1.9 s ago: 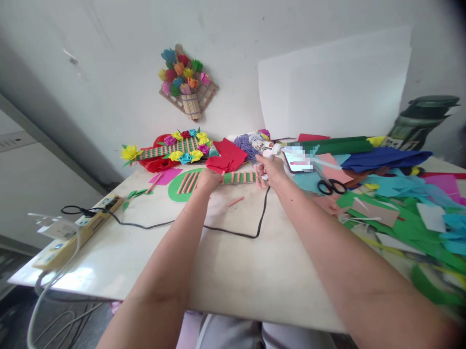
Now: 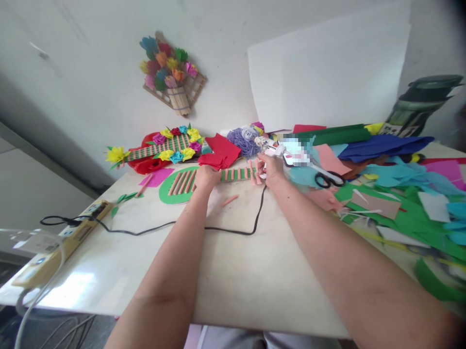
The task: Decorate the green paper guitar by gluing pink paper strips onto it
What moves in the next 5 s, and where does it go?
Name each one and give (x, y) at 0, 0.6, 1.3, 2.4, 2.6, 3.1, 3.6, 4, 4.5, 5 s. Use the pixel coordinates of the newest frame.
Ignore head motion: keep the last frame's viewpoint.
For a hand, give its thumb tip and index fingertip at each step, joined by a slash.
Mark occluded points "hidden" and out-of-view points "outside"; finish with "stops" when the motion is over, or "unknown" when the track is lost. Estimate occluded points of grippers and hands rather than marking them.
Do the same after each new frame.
white hot glue gun: (270, 152) (270, 153) (261, 150) stops
left hand: (220, 173)/(217, 176) (216, 176)/(215, 176) (217, 170)/(218, 166) (220, 177)/(222, 172) (220, 177)/(222, 171) (221, 177)/(223, 173) stops
right hand: (259, 154)/(261, 157) (259, 155)/(263, 157) (247, 156)/(253, 164) (246, 156)/(251, 164) stops

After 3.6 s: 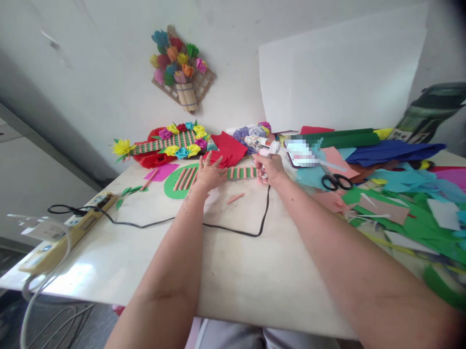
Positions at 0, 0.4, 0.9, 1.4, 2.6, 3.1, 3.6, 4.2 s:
left hand: (227, 174)/(228, 172) (223, 172)/(224, 172) (225, 173)/(226, 175) (226, 174)/(227, 173) (226, 172)/(227, 170) (226, 175)/(229, 171) (218, 178)/(225, 171) (221, 182)/(227, 177)

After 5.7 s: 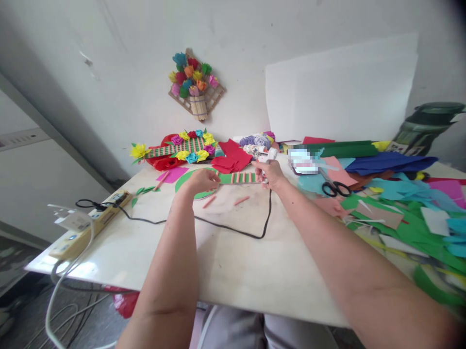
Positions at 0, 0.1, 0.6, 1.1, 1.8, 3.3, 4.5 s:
white hot glue gun: (266, 155) (267, 155) (265, 156) (265, 156) (266, 155) (265, 155) (251, 158)
pink paper strip: (209, 203) (209, 203) (209, 202) (217, 196) (224, 192) stops
pink paper strip: (242, 201) (242, 201) (242, 201) (242, 201) (242, 201) (242, 199) (241, 182)
left hand: (216, 186)/(218, 185) (217, 185)/(218, 184) (208, 201)/(206, 201) (214, 195)/(215, 194) (216, 182)/(218, 178) (242, 201)/(240, 199) (240, 182)/(241, 184)
right hand: (252, 162)/(257, 170) (252, 162)/(257, 170) (251, 163)/(257, 170) (251, 163)/(258, 170) (252, 162)/(258, 170) (251, 163)/(256, 172) (243, 172)/(243, 171)

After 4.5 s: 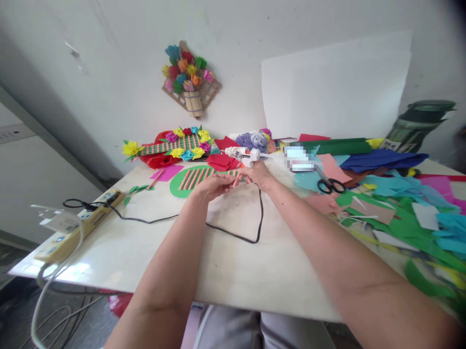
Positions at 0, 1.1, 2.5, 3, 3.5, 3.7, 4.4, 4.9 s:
pink paper strip: (237, 179) (225, 169) (217, 169) (217, 168) (218, 168) (219, 168) (217, 168) (215, 167)
left hand: (236, 179)/(237, 182) (224, 173)/(224, 173) (215, 172)/(216, 169) stops

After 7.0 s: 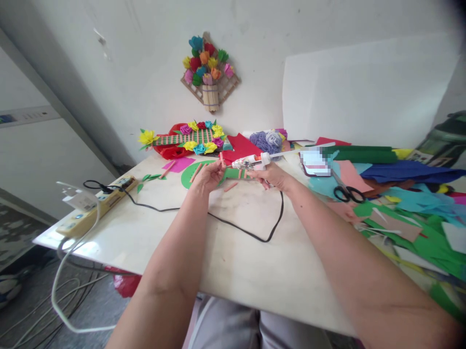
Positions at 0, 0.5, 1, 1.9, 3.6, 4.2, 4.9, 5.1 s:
white hot glue gun: (254, 161) (271, 149) (265, 154) (266, 156) (268, 156) (274, 148) (293, 146) (293, 146)
pink paper strip: (221, 161) (226, 167) (232, 172) stops
left hand: (220, 163)/(220, 161) (228, 170)/(227, 169) (229, 170)/(229, 172) (230, 172)/(228, 171) (234, 171)/(231, 172) unknown
right hand: (246, 173)/(256, 178) (259, 156)/(264, 164) (254, 159)/(258, 169) (254, 161)/(257, 170) (255, 158)/(259, 171) (262, 151)/(265, 162) (278, 144)/(278, 148) (278, 144)/(278, 149)

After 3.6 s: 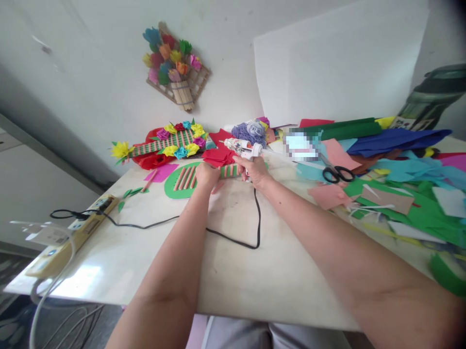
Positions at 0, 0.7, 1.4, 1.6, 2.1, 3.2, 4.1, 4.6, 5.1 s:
white hot glue gun: (247, 150) (252, 141) (271, 135) (271, 135) (271, 136) (270, 137) (271, 137) (280, 139) (278, 142)
right hand: (234, 155)/(241, 167) (239, 146)/(246, 157) (256, 135)/(257, 140) (256, 136)/(257, 140) (256, 138)/(258, 144) (253, 140)/(257, 145) (255, 139)/(259, 144) (267, 146)/(270, 146) (267, 151)/(268, 150)

